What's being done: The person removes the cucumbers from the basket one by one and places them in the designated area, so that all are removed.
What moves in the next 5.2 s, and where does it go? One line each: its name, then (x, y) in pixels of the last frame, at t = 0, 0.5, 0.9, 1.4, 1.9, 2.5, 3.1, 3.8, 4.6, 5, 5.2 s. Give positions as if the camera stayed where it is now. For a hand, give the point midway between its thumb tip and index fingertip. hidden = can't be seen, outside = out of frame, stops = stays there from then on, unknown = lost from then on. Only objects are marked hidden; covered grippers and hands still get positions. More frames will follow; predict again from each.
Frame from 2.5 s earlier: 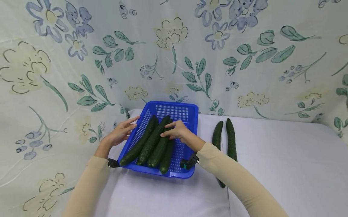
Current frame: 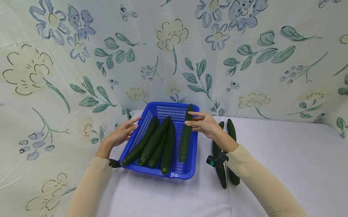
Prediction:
dark green cucumber: (186, 134) (197, 134) (209, 138) (220, 142) (230, 144) (239, 147) (244, 151) (243, 151) stops
right hand: (190, 117) (201, 118) (212, 121) (224, 126) (233, 129) (242, 133) (246, 137) (245, 138) stops

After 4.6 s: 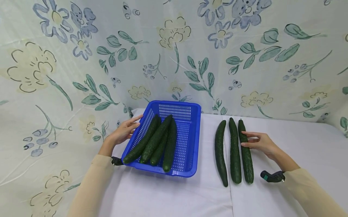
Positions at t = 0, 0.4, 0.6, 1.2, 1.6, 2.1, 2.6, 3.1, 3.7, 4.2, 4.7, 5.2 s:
dark green cucumber: (246, 151) (245, 151) (244, 150) (237, 145) stops
right hand: (245, 138) (245, 138) (245, 138) (247, 132) (243, 124) (226, 114) (206, 111) (190, 116) (178, 122) (174, 127) (173, 133) (172, 137)

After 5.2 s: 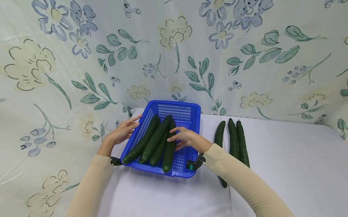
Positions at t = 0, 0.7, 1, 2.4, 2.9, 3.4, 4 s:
large dark green cucumber: (171, 145) (171, 145) (171, 145) (176, 140) (182, 139) (191, 138) (208, 138)
right hand: (172, 137) (171, 136) (171, 137) (177, 131) (182, 128) (191, 125) (207, 123)

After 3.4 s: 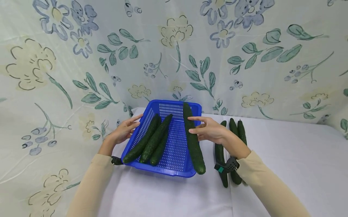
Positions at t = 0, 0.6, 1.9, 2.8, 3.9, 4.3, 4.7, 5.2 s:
large dark green cucumber: (192, 138) (209, 137) (240, 139) (256, 144) (261, 151) (260, 152) stops
right hand: (192, 125) (208, 123) (241, 125) (254, 131) (258, 140) (257, 140) stops

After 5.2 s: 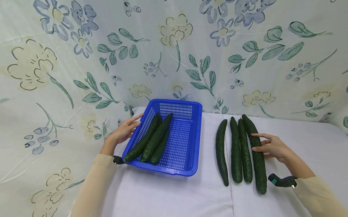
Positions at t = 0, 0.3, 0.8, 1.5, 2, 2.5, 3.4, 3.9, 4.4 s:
right hand: (256, 142) (256, 142) (257, 142) (259, 131) (247, 120) (226, 113) (194, 114) (181, 116) (170, 119)

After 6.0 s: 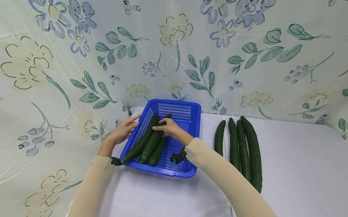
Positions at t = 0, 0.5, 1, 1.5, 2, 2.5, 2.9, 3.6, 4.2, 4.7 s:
bumpy dark green cucumber: (155, 138) (155, 138) (156, 137) (156, 136) (157, 134) (160, 133) (163, 133) (176, 131) (189, 133) (199, 136)
right hand: (158, 125) (158, 126) (160, 125) (161, 124) (162, 120) (165, 119) (169, 117) (181, 116) (193, 116) (203, 120)

